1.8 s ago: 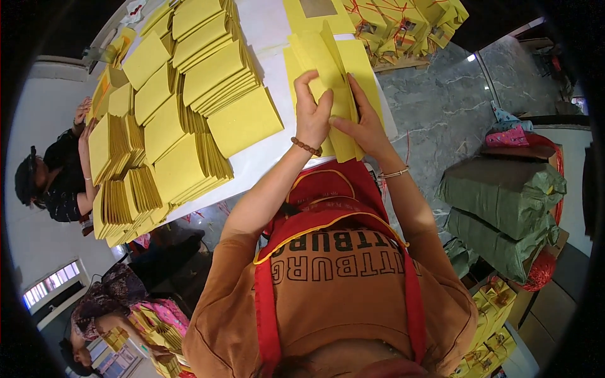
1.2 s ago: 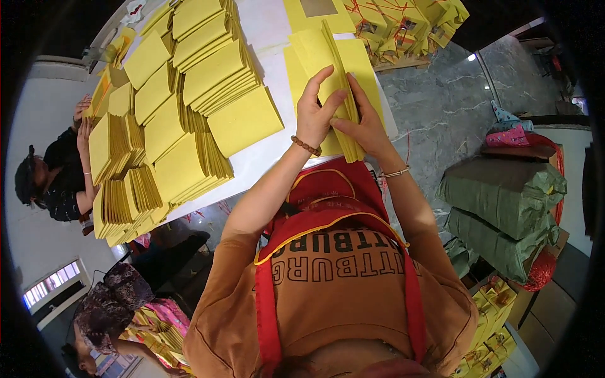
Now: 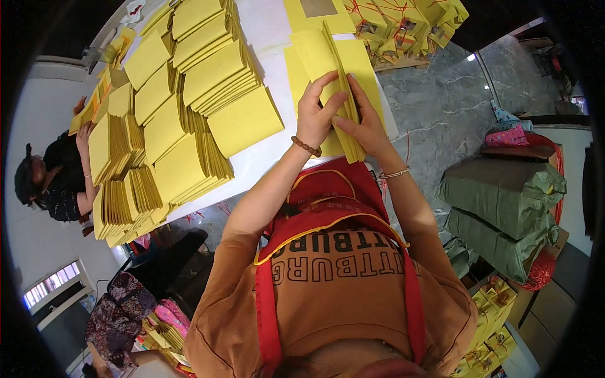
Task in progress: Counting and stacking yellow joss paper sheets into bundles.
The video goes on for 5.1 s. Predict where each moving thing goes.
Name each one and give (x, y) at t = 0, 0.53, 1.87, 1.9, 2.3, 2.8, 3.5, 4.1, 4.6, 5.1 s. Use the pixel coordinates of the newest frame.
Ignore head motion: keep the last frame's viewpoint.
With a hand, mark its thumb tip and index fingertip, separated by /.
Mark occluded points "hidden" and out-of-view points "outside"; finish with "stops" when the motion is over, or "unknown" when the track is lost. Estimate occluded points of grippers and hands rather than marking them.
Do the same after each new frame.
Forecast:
yellow joss paper bundle with silver foil: (337, 83) (336, 83) (334, 83) (335, 83) (335, 84) (339, 83) (335, 91) (338, 96) (357, 93) (353, 94)
left hand: (343, 95)/(336, 75) (325, 88)/(322, 72) (328, 89)/(324, 76) (324, 87)/(319, 71) (342, 94)/(333, 74) (336, 93)/(331, 77) (338, 97)/(330, 77) (314, 80)/(306, 64) (311, 59)/(261, 14) (304, 71)/(301, 50)
right hand: (333, 120)/(348, 77) (337, 114)/(346, 78) (346, 108)/(347, 79) (345, 108)/(347, 79) (341, 112)/(347, 77) (347, 108)/(350, 78) (363, 98)/(368, 70) (363, 89)/(353, 80) (396, 96)/(383, 64) (368, 84)/(357, 67)

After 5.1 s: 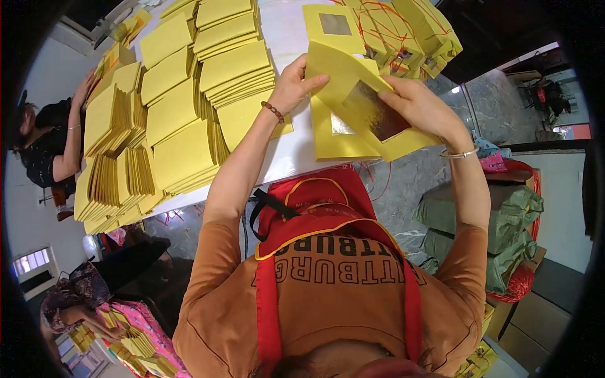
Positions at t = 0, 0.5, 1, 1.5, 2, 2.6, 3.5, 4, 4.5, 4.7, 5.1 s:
yellow joss paper bundle with silver foil: (369, 104) (363, 102) (359, 131) (357, 122) (357, 130) (350, 124) (350, 121) (349, 123) stops
left hand: (327, 78)/(326, 60) (322, 115)/(340, 103) (325, 147)/(335, 133) (323, 117)/(320, 122) (324, 134)/(319, 132) (320, 127)/(319, 128) (317, 119)/(316, 100) (362, 140)/(368, 112) (351, 130)/(357, 103) (340, 115)/(340, 91) (354, 141)/(350, 103)
right hand: (387, 96)/(376, 81) (395, 99)/(385, 93) (394, 150)/(390, 132) (384, 128)/(381, 125) (383, 140)/(380, 135) (379, 133)/(382, 124) (378, 129)/(381, 122) (377, 131)/(381, 120) (355, 124)/(365, 99) (345, 127)/(352, 102) (348, 127)/(355, 101)

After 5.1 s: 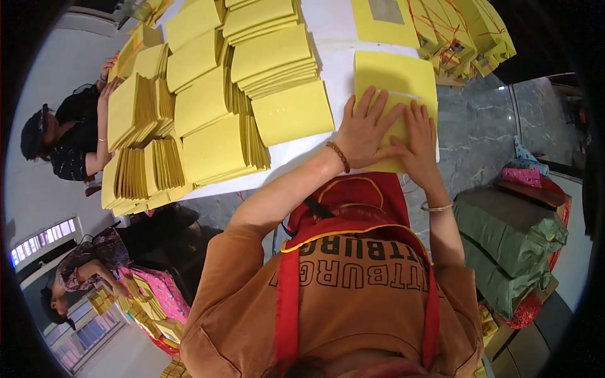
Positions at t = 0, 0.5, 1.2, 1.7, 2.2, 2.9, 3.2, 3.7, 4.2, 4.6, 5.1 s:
yellow joss paper bundle with silver foil: (392, 130) (396, 132) (398, 135) (303, 114) (295, 114) stops
yellow joss paper bundle with silver foil: hidden hidden hidden (398, 118) (398, 118) (398, 118) (398, 118) (398, 118) (397, 118) (396, 117) (409, 111)
left hand: (399, 152)/(400, 109) (401, 161)/(407, 120) (406, 143)/(408, 123) (302, 125)/(311, 100) (298, 130)/(306, 108) unknown
right hand: (395, 136)/(405, 107) (407, 131)/(418, 106) (449, 126)/(447, 110) (439, 130)/(439, 114) (438, 130)/(437, 115) (437, 128)/(438, 114) (439, 133)/(439, 120) (429, 136)/(429, 123) (428, 143)/(436, 130) (425, 146)/(437, 127) (401, 152)/(411, 129)

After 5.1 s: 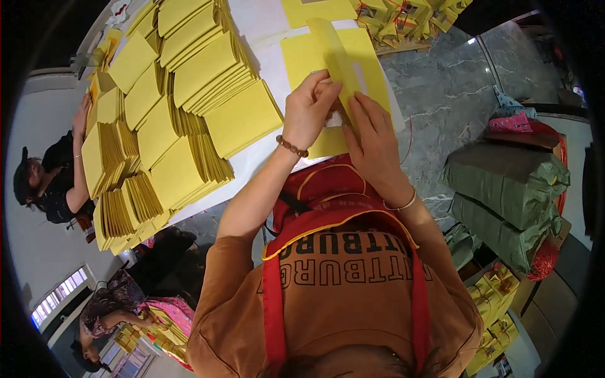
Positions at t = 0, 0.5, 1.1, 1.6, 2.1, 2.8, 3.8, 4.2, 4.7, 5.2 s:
left hand: (334, 86)/(335, 78) (339, 82)/(340, 84) (339, 77)/(342, 70) (340, 81)/(344, 69) (338, 81)/(341, 68) (341, 83)/(345, 70) (346, 82)/(333, 59) (336, 81)/(338, 71) (341, 80)/(341, 64) (333, 82)/(337, 76)
right hand: (351, 129)/(355, 102) (360, 79)/(358, 65) (333, 103)/(352, 70) (335, 107)/(351, 70) (342, 105)/(353, 70) (350, 105)/(354, 73) (347, 104)/(355, 74) (343, 105)/(354, 73) stops

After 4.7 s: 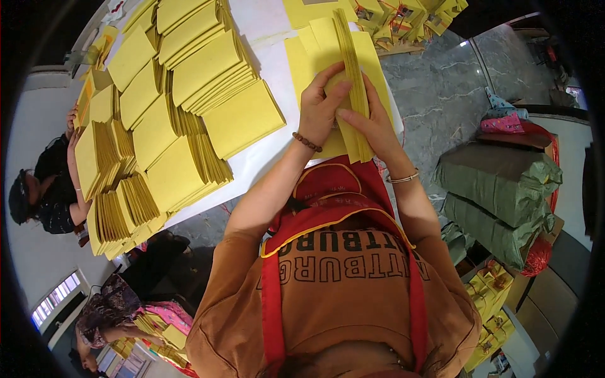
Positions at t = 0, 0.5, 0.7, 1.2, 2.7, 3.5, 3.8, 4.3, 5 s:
left hand: (345, 82)/(345, 66) (337, 84)/(340, 78) (334, 81)/(335, 67) (346, 85)/(344, 67) (335, 84)/(337, 79) (345, 85)/(344, 70) (340, 85)/(341, 76) (341, 85)/(340, 67) (349, 87)/(345, 70)

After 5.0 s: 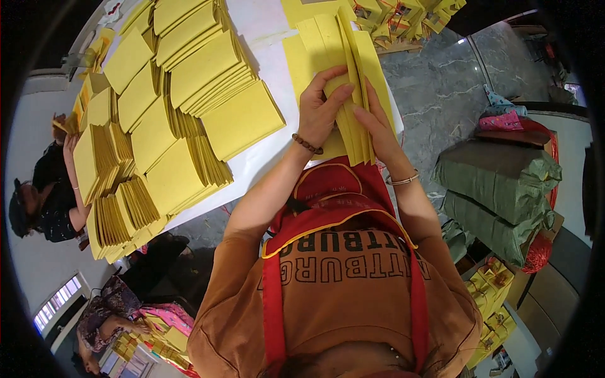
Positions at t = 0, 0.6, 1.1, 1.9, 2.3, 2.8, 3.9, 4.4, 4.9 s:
yellow joss paper bundle with silver foil: (353, 85) (348, 86) (351, 85) (351, 86) (348, 88) (346, 85) (343, 87) (342, 79) (351, 81)
left hand: (349, 87)/(346, 69) (334, 85)/(331, 76) (350, 89)/(346, 75) (347, 89)/(345, 76) (337, 84)/(339, 80) (340, 86)/(336, 78) (340, 83)/(340, 80) (337, 92)/(336, 73) (339, 91)/(330, 63)
right hand: (351, 110)/(359, 75) (344, 114)/(358, 73) (340, 118)/(359, 73) (359, 107)/(360, 78) (358, 110)/(358, 77) (351, 112)/(358, 76) (355, 106)/(359, 74) (349, 109)/(354, 78) (371, 89)/(392, 57)

